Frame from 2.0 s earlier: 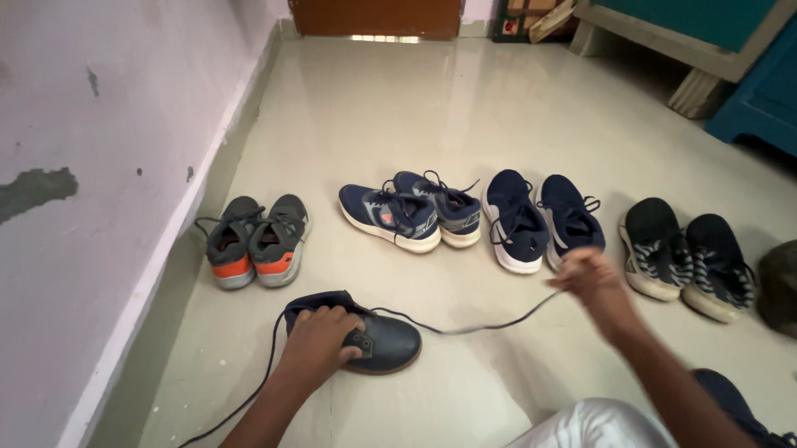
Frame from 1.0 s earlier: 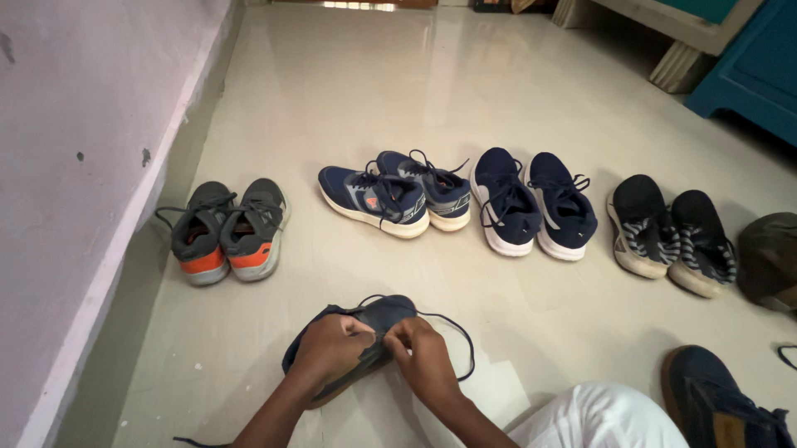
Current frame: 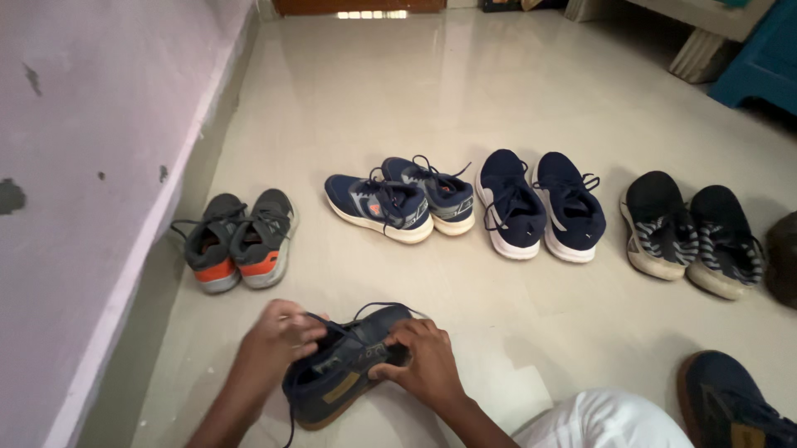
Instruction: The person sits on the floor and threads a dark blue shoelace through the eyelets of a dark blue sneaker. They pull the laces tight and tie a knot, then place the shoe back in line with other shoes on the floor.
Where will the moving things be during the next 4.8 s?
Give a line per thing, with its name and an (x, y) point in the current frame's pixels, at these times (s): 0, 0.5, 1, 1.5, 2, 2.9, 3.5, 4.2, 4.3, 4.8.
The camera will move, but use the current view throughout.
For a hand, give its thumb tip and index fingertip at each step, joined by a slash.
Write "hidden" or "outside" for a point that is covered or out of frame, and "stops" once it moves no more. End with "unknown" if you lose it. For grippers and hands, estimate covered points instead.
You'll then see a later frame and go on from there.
dark blue ankle shoe with tan patch: (349, 368) (331, 360) (325, 365) (409, 328) (427, 324) (423, 316) (422, 324) (422, 323) (426, 322) (422, 330)
dark blue shoelace: (361, 314) (223, 337) (262, 399) (289, 327) (333, 320) (324, 301) (353, 329) (334, 288) (336, 289) (348, 283)
left hand: (298, 322)/(303, 321) (91, 285)/(100, 289) (267, 380)/(251, 385) (212, 345)/(200, 345) (288, 315)/(287, 301) (236, 284)/(244, 288) (383, 285)/(355, 287) (398, 303)/(380, 308) (402, 305)/(383, 308) (380, 283)/(379, 301)
right hand: (371, 378)/(388, 346) (369, 380)/(372, 343) (366, 414)/(384, 310) (462, 361)/(444, 301) (475, 359)/(458, 298) (471, 357)/(460, 307) (472, 360)/(455, 300) (458, 321)/(445, 305) (462, 318)/(449, 310) (452, 333)/(451, 327)

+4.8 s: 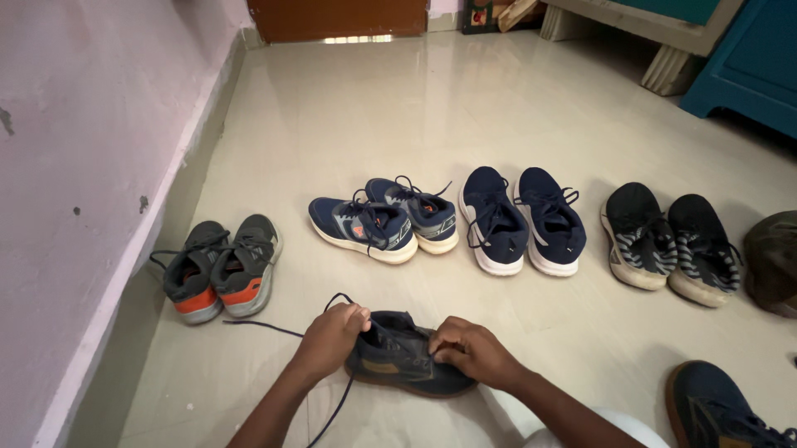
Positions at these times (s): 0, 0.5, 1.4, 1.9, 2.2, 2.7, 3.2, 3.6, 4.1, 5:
dark blue ankle shoe with tan patch: (406, 356) (409, 361) (407, 357) (390, 349) (392, 352) (459, 324) (457, 325) (464, 328) (456, 324) (450, 322)
dark blue shoelace: (330, 311) (320, 321) (329, 325) (318, 328) (327, 325) (356, 322) (370, 326) (367, 330) (354, 332) (367, 313)
left hand: (362, 310)/(362, 328) (400, 382)/(387, 341) (386, 347)/(385, 341) (260, 347)/(265, 347) (322, 339)/(317, 303) (289, 348)/(292, 340) (332, 322)/(344, 281) (468, 316)/(449, 314) (443, 299)/(429, 299) (309, 330)/(318, 319)
right hand: (436, 358)/(435, 351) (440, 325)/(436, 331) (427, 365)/(443, 361) (425, 382)/(433, 354) (429, 391)/(438, 309) (495, 358)/(486, 293) (494, 309)/(490, 293) (490, 310)/(487, 315) (482, 315)/(480, 306) (474, 334)/(489, 289)

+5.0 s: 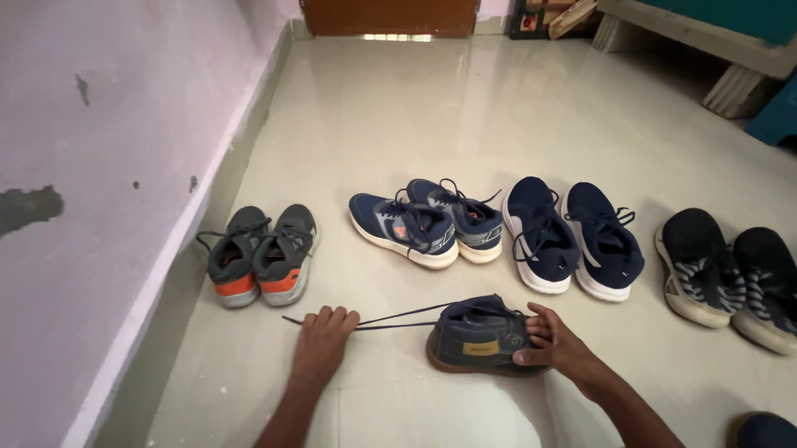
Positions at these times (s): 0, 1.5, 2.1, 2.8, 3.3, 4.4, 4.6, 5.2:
dark blue ankle shoe with tan patch: (486, 339) (463, 360) (467, 359) (461, 359) (459, 366) (453, 371) (449, 377) (451, 369)
dark blue shoelace: (401, 320) (400, 337) (389, 342) (377, 333) (351, 361) (351, 345) (349, 342) (355, 348)
left hand: (341, 330)/(350, 320) (414, 371)/(400, 343) (360, 353)/(351, 346) (323, 344)/(330, 336) (281, 385)/(286, 392) (284, 352)/(285, 352) (271, 340)/(276, 335) (290, 362)/(287, 350)
right hand: (512, 355)/(529, 309) (492, 336)/(496, 347) (497, 349)/(500, 343) (493, 354)/(497, 345) (487, 360)/(491, 345) (489, 350)/(484, 354) (487, 359)/(486, 362) (487, 349)/(487, 360)

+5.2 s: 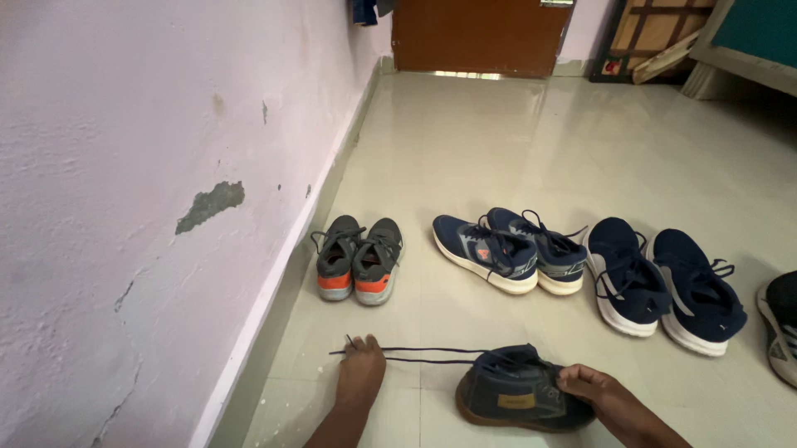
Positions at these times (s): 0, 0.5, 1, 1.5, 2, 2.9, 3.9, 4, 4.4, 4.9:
dark blue ankle shoe with tan patch: (522, 392) (520, 391) (521, 394) (522, 394) (517, 389) (514, 387) (518, 382) (517, 382) (520, 390) (503, 383)
dark blue shoelace: (430, 355) (418, 366) (418, 361) (417, 356) (393, 338) (439, 359) (519, 323) (538, 319) (593, 331) (520, 368)
left hand: (367, 357)/(365, 346) (328, 341)/(334, 335) (359, 350)/(357, 346) (351, 351)/(351, 347) (300, 319)/(307, 317) (421, 335)/(432, 326) (496, 384)/(502, 366) (495, 387)/(501, 367) (482, 370)/(495, 358) (482, 369)/(485, 350)
right hand: (562, 378)/(560, 389) (566, 379)/(555, 381) (568, 380)/(557, 379) (569, 381)/(556, 379) (550, 425)/(544, 358) (514, 345)/(506, 344) (519, 281)/(509, 293) (550, 258)/(535, 270) (657, 226)/(640, 231) (523, 367)/(515, 364)

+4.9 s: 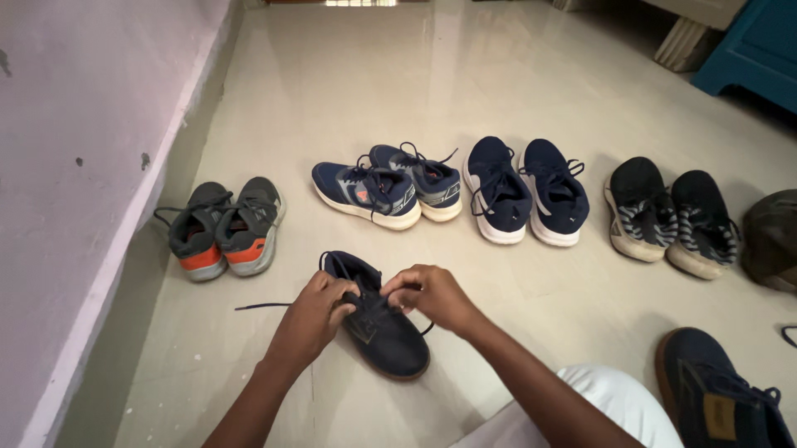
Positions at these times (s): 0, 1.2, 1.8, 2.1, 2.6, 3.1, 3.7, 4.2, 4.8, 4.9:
dark blue ankle shoe with tan patch: (376, 319) (374, 307) (370, 305) (375, 305) (372, 294) (374, 295) (366, 293) (372, 302) (368, 318) (369, 318)
dark blue shoelace: (392, 300) (422, 267) (371, 280) (363, 296) (372, 284) (291, 290) (296, 330) (333, 266) (427, 246) (428, 260)
left hand: (353, 311)/(355, 292) (351, 296)/(356, 280) (351, 296)/(352, 280) (355, 300)/(340, 287) (341, 302)/(342, 304) (161, 251)/(162, 253) (225, 321)/(229, 311) (358, 284)/(357, 279) (359, 291)/(360, 285) (359, 284)/(359, 270)
right hand: (394, 298)/(388, 297) (421, 224)/(417, 225) (369, 300)/(368, 294) (365, 300)/(365, 294) (362, 345)/(427, 277) (371, 348)/(424, 290) (362, 339)/(412, 278) (341, 224)/(346, 226) (484, 110)/(472, 115) (459, 161)/(442, 170)

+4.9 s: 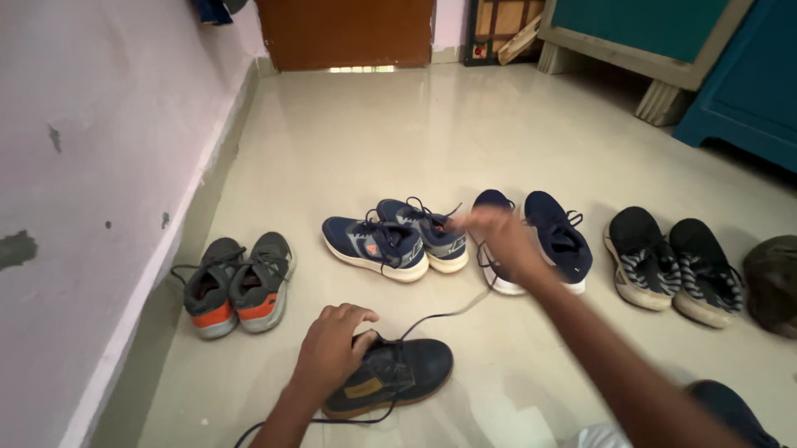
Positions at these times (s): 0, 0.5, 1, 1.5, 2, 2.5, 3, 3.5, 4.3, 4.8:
dark blue ankle shoe with tan patch: (386, 373) (386, 378) (379, 382) (374, 398) (365, 397) (372, 391) (375, 391) (378, 391) (379, 401) (380, 398)
dark blue shoelace: (442, 314) (395, 343) (397, 340) (376, 353) (343, 315) (360, 367) (387, 424) (415, 361) (385, 360) (387, 365)
left hand: (376, 339)/(375, 324) (381, 327)/(375, 332) (378, 322)/(376, 338) (340, 307)/(344, 311) (253, 169)/(252, 171) (328, 366)/(342, 368) (340, 358)/(351, 356) (367, 351)/(366, 342) (373, 348)/(370, 352) (374, 339)/(375, 344)
right hand: (469, 220)/(453, 227) (401, 343)/(405, 348) (391, 346)/(398, 352) (382, 368)/(435, 313) (417, 351)/(418, 348) (359, 444)/(366, 442) outside/(249, 431) (428, 353)/(429, 358) (388, 363)/(397, 362) (380, 368)/(391, 367)

